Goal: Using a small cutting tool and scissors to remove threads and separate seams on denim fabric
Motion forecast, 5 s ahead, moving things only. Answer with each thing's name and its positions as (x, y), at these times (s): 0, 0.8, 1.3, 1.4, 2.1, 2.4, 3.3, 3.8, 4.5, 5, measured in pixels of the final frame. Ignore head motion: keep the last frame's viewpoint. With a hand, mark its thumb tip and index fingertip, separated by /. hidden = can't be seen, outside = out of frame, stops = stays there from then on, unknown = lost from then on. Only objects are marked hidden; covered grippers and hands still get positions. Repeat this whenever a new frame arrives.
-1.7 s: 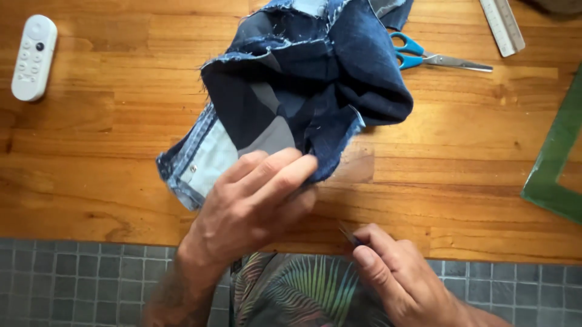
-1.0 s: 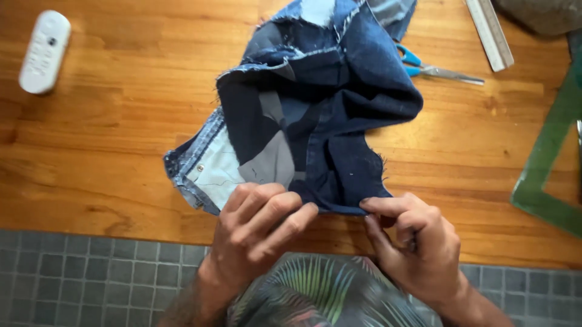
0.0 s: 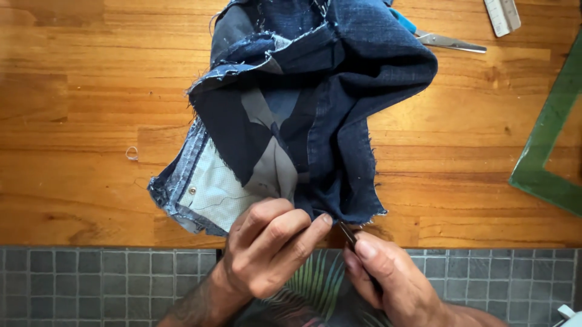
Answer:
patchwork denim garment: (296, 123) (298, 123) (298, 123) (296, 123) (296, 117) (297, 116) (297, 118) (296, 118) (298, 114) (307, 107)
purple-handled thread snips: (355, 243) (352, 237) (352, 237) (355, 238) (414, 213) (417, 218) (353, 230) (350, 231) (392, 218) (399, 214)
left hand: (314, 233)/(326, 215) (310, 230)/(326, 213) (310, 229)/(326, 214) (308, 228)/(324, 214) (297, 218)/(309, 216) (310, 223)/(316, 217) (310, 228)/(320, 218) (308, 234)/(322, 221) (325, 223)/(316, 214) (336, 250)/(308, 247)
right hand: (359, 244)/(356, 280) (355, 241)/(370, 280) (355, 243)/(372, 277) (358, 241)/(374, 280) (380, 198)/(380, 196) (395, 220)/(398, 233) (358, 236)/(372, 272) (354, 235)/(369, 269) (359, 214)/(360, 207) (369, 203)/(366, 197)

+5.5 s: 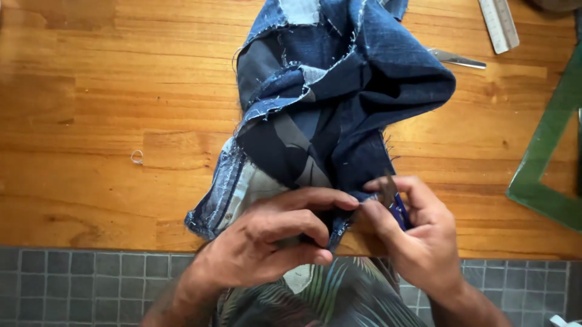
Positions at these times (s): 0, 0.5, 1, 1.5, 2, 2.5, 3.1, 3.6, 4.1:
patchwork denim garment: (323, 123) (303, 109) (341, 177) (317, 209) (337, 201) (328, 195) (334, 195) (326, 178) (338, 155)
purple-handled thread snips: (396, 204) (386, 234) (497, 202) (412, 132) (443, 105) (453, 94) (398, 93) (409, 106) (389, 113)
left hand: (331, 257)/(321, 250) (341, 248)/(366, 221) (390, 258)/(352, 240) (352, 151)/(330, 147) (321, 188)/(312, 179) (312, 141)/(298, 142) (320, 130)/(308, 132) (321, 138)/(313, 136) (326, 123)/(309, 126)
right hand: (369, 207)/(372, 189) (324, 265)/(371, 234) (426, 216)/(464, 215) (341, 180)/(401, 135) (394, 155)/(432, 120) (401, 112)/(438, 100) (400, 106)/(369, 57) (389, 116)/(363, 110) (377, 127)/(365, 114)

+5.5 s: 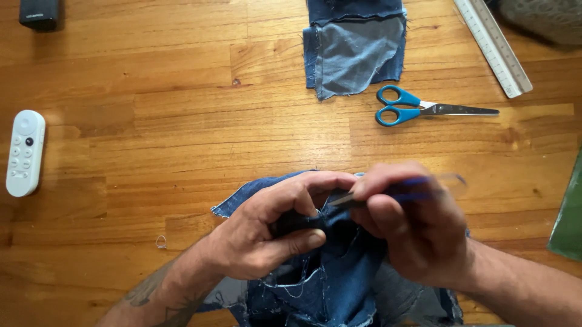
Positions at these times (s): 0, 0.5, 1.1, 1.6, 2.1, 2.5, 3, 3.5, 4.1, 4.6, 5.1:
patchwork denim garment: (336, 263) (325, 266) (321, 265) (316, 268) (310, 269) (309, 268) (308, 270) (318, 266) (299, 272) (305, 272) (315, 275)
purple-handled thread snips: (396, 192) (377, 193) (386, 166) (385, 179) (395, 218) (395, 212) outside outside (398, 266) (402, 226) (388, 166)
left hand: (322, 235)/(307, 229) (323, 228)/(321, 208) (303, 197)/(311, 199) (312, 210)/(313, 203) (314, 223)/(314, 228) (307, 217)/(309, 215) (304, 240)/(304, 241) (288, 320)/(284, 304) (281, 283)/(288, 270) (308, 251)/(299, 240) (291, 213)/(301, 219)
right hand: (382, 207)/(366, 193) (346, 211)/(350, 203) (351, 186)/(367, 171) (357, 211)/(364, 202) (355, 242)/(371, 244) (357, 235)/(371, 237) (350, 303)/(348, 292) (389, 270)/(367, 298) (354, 281)/(374, 283) (366, 240)/(390, 258) (352, 206)/(380, 186)

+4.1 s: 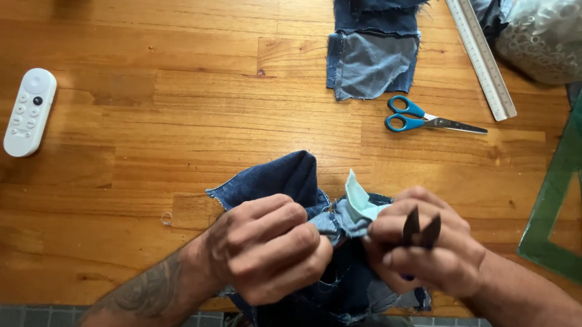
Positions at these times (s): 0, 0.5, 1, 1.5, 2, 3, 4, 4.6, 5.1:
patchwork denim garment: (329, 245) (331, 247) (337, 252) (337, 245) (332, 253) (341, 259) (338, 264) (340, 262) (338, 259)
purple-handled thread snips: (416, 245) (421, 212) (406, 162) (419, 156) (431, 229) (408, 195) (400, 190) (411, 184) (428, 164)
left hand: (325, 248)/(320, 242) (338, 227)/(331, 217) (327, 191)/(330, 199) (329, 194)/(333, 198) (333, 203)/(336, 204) (339, 209)/(341, 210) (338, 211)/(339, 209) (336, 210)/(339, 207) (335, 201)/(329, 205)
right hand: (373, 259)/(396, 258) (385, 224)/(409, 239) (370, 196)/(397, 179) (382, 189)/(401, 157) (423, 248)/(422, 207) (395, 208)/(383, 196) (393, 206)/(370, 190) (389, 202)/(386, 190) (388, 198)/(422, 179)

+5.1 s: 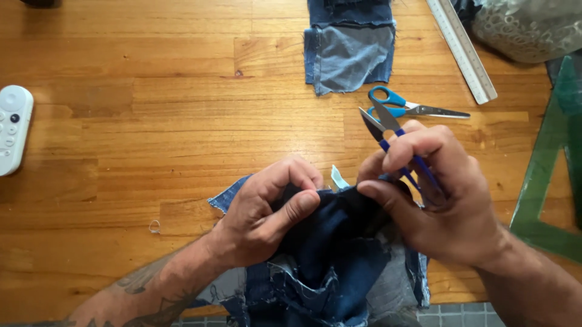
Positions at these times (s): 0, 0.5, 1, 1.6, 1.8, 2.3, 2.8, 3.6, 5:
patchwork denim garment: (320, 254) (315, 255) (314, 258) (317, 258) (317, 258) (320, 256) (318, 255) (320, 244) (372, 184)
purple-handled thread snips: (403, 153) (387, 146) (383, 169) (378, 164) (376, 163) (378, 164) (417, 172) (445, 119) (482, 138)
left hand: (313, 197)/(309, 201) (301, 199)/(303, 204) (311, 199)/(315, 205) (314, 203)/(316, 209) (314, 204)/(316, 209) (312, 202)/(316, 208) (310, 199)/(312, 205) (307, 190)/(299, 201) (278, 233)/(295, 253)
right hand: (367, 190)/(397, 168) (363, 184)/(376, 149) (402, 180)/(355, 147) (386, 168)/(355, 173) (383, 166)/(355, 174) (388, 166)/(355, 173) (415, 184)/(393, 160) (387, 175)/(441, 164) (430, 209)/(420, 167)

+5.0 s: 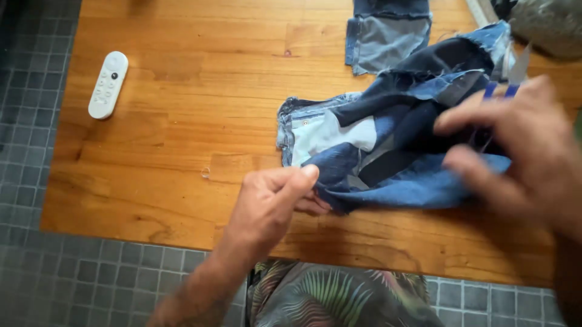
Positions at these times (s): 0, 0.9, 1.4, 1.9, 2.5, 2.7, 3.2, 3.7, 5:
patchwork denim garment: (400, 136) (425, 136) (427, 134) (423, 132) (421, 131) (421, 131) (421, 130) (422, 131) (415, 126)
purple-handled thread snips: (500, 95) (415, 238) (420, 227) (413, 223) (414, 226) (415, 226) (411, 223) (416, 223) (438, 157)
left hand: (316, 171)/(327, 196) (374, 210)/(352, 162) (392, 209)/(398, 165) (383, 211)/(403, 167) (385, 211)/(402, 167) (384, 213)/(403, 167) (386, 215)/(404, 167) (395, 214)/(403, 167) (358, 189)/(356, 189)
right hand: (450, 159)/(444, 124) (403, 254)/(403, 230) (407, 228)/(423, 222) (402, 223)/(414, 222) (406, 225)/(414, 227) (404, 224)/(417, 225) (398, 218)/(414, 224) (402, 221)/(410, 218) (390, 184)/(434, 173)

